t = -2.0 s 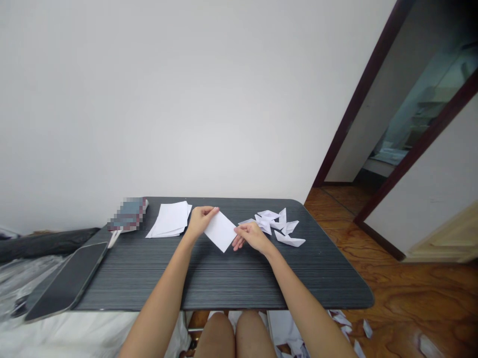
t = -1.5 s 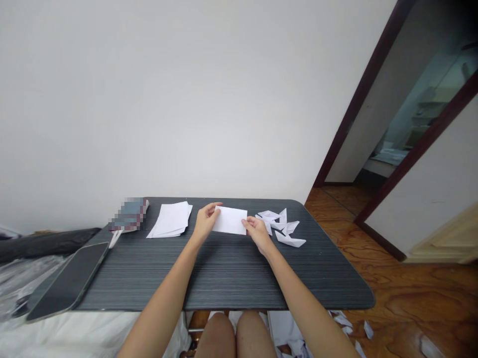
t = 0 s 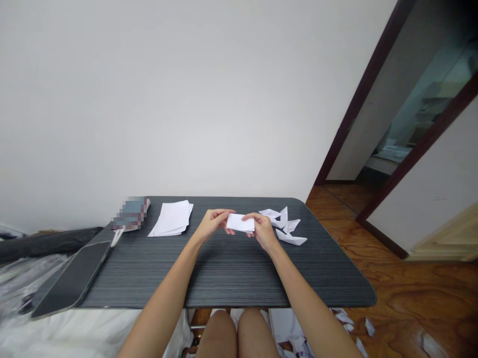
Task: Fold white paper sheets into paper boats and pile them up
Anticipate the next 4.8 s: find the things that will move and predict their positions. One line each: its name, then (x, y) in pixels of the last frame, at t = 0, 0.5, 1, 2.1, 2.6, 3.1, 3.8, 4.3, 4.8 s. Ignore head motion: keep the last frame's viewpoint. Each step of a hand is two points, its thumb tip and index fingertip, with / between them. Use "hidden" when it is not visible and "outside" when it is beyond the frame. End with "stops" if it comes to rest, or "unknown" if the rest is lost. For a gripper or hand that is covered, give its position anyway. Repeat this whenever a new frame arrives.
folded white paper sheet: (240, 223) (241, 223) (240, 224) (247, 239) (244, 235) (240, 222) (243, 224) (247, 222) (243, 226)
left hand: (231, 214)/(237, 213) (234, 216)/(237, 213) (234, 216)/(238, 212) (244, 229)/(248, 215) (240, 225)/(245, 211) (233, 216)/(233, 200) (227, 210)/(230, 215) (235, 219)/(240, 214) (235, 220)/(236, 223)
right hand: (247, 220)/(242, 218) (249, 220)/(242, 219) (249, 220)/(242, 219) (242, 223)/(241, 231) (243, 225)/(241, 228) (252, 212)/(248, 221) (248, 215)/(244, 222) (251, 214)/(249, 222) (248, 218)/(245, 212)

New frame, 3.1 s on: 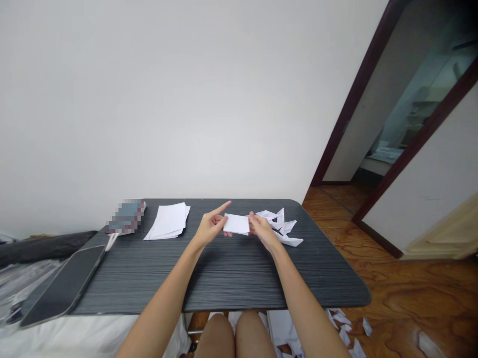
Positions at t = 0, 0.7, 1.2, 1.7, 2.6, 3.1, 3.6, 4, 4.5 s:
left hand: (230, 218)/(229, 202) (224, 212)/(227, 218) (232, 221)/(237, 217) (232, 223)/(233, 225) (236, 224)/(236, 222) (240, 227)/(242, 223) (237, 227)/(242, 219) (236, 226)/(242, 219) (235, 224)/(239, 223)
right hand: (249, 214)/(245, 223) (245, 217)/(241, 224) (248, 216)/(246, 224) (245, 220)/(242, 214) (246, 221)/(250, 222) (245, 222)/(250, 223) (247, 220)/(251, 222) (247, 219)/(249, 219) (244, 221)/(244, 220)

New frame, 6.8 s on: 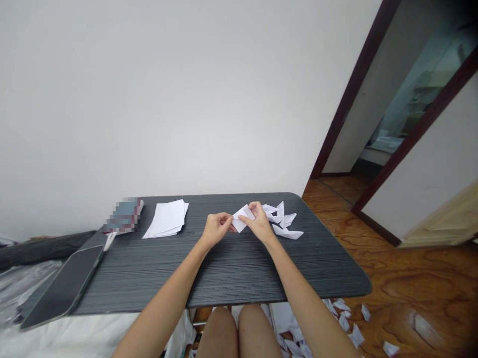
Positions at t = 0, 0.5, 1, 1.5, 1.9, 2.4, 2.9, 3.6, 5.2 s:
folded white paper sheet: (242, 218) (244, 213) (238, 216) (240, 217) (241, 224) (241, 226) (241, 226) (237, 228) (223, 243)
left hand: (235, 218)/(236, 222) (236, 216)/(237, 219) (233, 214)/(235, 204) (231, 220)/(235, 225) (232, 218)/(231, 231) (231, 215)/(231, 228) (233, 217)/(230, 230) (231, 218)/(234, 226) (224, 232)/(225, 226)
right hand: (241, 217)/(248, 209) (244, 212)/(255, 197) (243, 215)/(240, 209) (244, 212)/(240, 215) (240, 220)/(234, 218) (242, 222)/(235, 221) (242, 222)/(235, 224) (241, 219)/(233, 220) (226, 236)/(223, 231)

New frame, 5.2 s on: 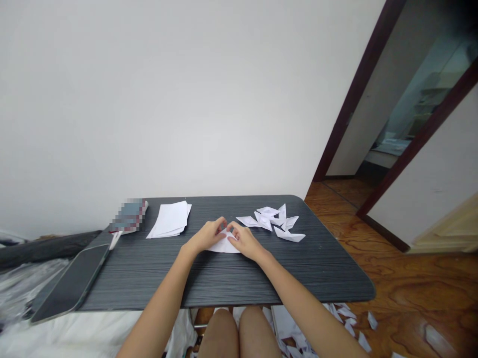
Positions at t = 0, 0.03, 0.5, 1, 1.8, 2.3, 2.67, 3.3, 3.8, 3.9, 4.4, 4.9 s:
left hand: (227, 233)/(228, 227) (226, 234)/(228, 230) (226, 249)/(231, 239) (223, 243)/(227, 241) (216, 239)/(224, 240) (221, 248)/(225, 242) (215, 240)/(212, 244) (217, 235)/(219, 236) (217, 238)/(219, 243) (216, 236)/(217, 237) (214, 240)/(223, 240) (211, 243)/(210, 247)
right hand: (229, 237)/(226, 232) (229, 238)/(226, 234) (230, 238)/(226, 240) (229, 240)/(225, 243) (232, 241)/(222, 240) (229, 250)/(225, 245) (235, 246)/(234, 245) (226, 234)/(227, 232) (231, 237)/(229, 240) (232, 235)/(228, 233) (234, 236)/(226, 236) (233, 237)/(234, 237)

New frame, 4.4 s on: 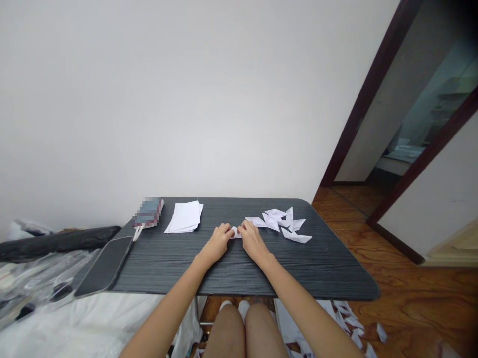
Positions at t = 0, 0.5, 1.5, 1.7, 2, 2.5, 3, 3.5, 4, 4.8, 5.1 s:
folded white paper sheet: (235, 233) (233, 234) (232, 225) (231, 225) (232, 226) (234, 231) (234, 225) (234, 228) (232, 220) (231, 225) (234, 230)
left hand: (226, 236)/(234, 238) (223, 239)/(222, 243) (223, 222)/(226, 226) (224, 223)/(224, 228) (222, 224)/(224, 227) (223, 226)/(225, 225) (224, 226)/(226, 224) (224, 226)/(224, 226) (222, 223)/(223, 223) (221, 225)/(224, 227) (223, 228)/(227, 230)
right hand: (244, 234)/(237, 233) (243, 235)/(244, 235) (237, 226)/(235, 227) (237, 229)/(234, 229) (244, 229)/(241, 211) (244, 228)/(242, 225) (245, 224)/(245, 223) (243, 225)/(243, 226) (241, 220)/(240, 227) (242, 222)/(243, 224) (244, 226)/(245, 229)

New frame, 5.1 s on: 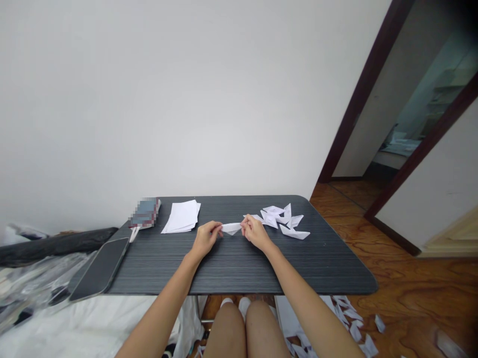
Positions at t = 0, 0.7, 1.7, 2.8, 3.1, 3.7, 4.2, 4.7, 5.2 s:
left hand: (221, 227)/(225, 228) (224, 232)/(230, 228) (232, 229)/(235, 225) (231, 229)/(234, 223) (231, 226)/(234, 224) (226, 221)/(231, 218) (233, 227)/(233, 223) (234, 227)/(235, 229) (236, 235)/(229, 215)
right hand: (242, 224)/(243, 227) (239, 219)/(239, 217) (232, 226)/(227, 228) (236, 227)/(230, 230) (234, 225)/(230, 223) (239, 224)/(230, 219) (236, 223)/(233, 223) (235, 224)/(235, 227) (238, 229)/(237, 228)

